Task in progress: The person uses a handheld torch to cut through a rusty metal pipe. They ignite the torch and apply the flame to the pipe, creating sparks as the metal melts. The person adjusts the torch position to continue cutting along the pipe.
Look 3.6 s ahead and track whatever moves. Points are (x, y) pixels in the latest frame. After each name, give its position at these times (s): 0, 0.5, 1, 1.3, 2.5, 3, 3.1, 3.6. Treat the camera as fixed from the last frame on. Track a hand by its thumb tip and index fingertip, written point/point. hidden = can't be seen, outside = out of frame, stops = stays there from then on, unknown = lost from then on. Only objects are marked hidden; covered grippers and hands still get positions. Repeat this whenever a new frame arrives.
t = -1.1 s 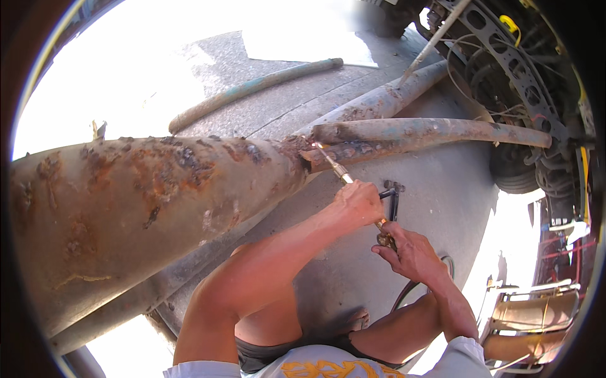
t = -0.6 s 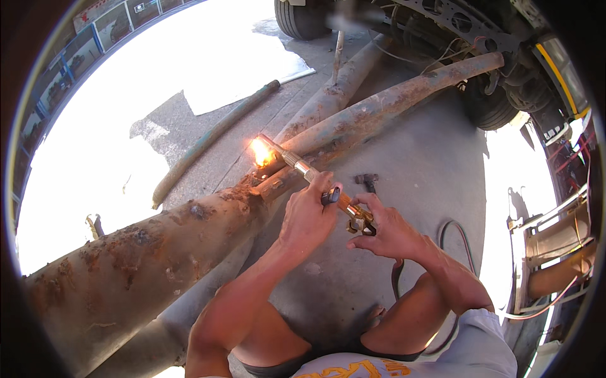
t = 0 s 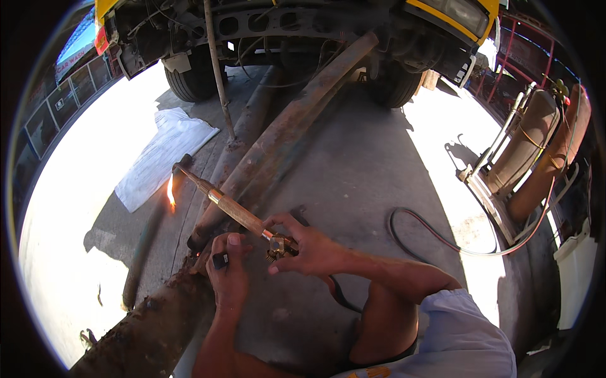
brass cutting torch: (241, 215) (274, 172) (443, 160) (436, 174) (374, 121) (424, 121) (442, 113) (454, 102)
small black lighter: (221, 260) (222, 257) (327, 238) (407, 258) (383, 190) (377, 170) (390, 158) (420, 115)
left hand: (231, 234)/(238, 237) (235, 234)/(243, 240) (344, 232)/(330, 234) (417, 252)/(405, 242) (392, 174)/(386, 162) (385, 159)/(378, 158) (398, 148)/(390, 148) (437, 108)/(425, 116)
right hand: (273, 272)/(270, 227) (292, 222)/(291, 202) (443, 203)/(445, 199) (438, 202)/(437, 203) (370, 119)/(371, 126) (418, 121)/(412, 127) (436, 120)/(429, 125) (455, 119)/(448, 120)

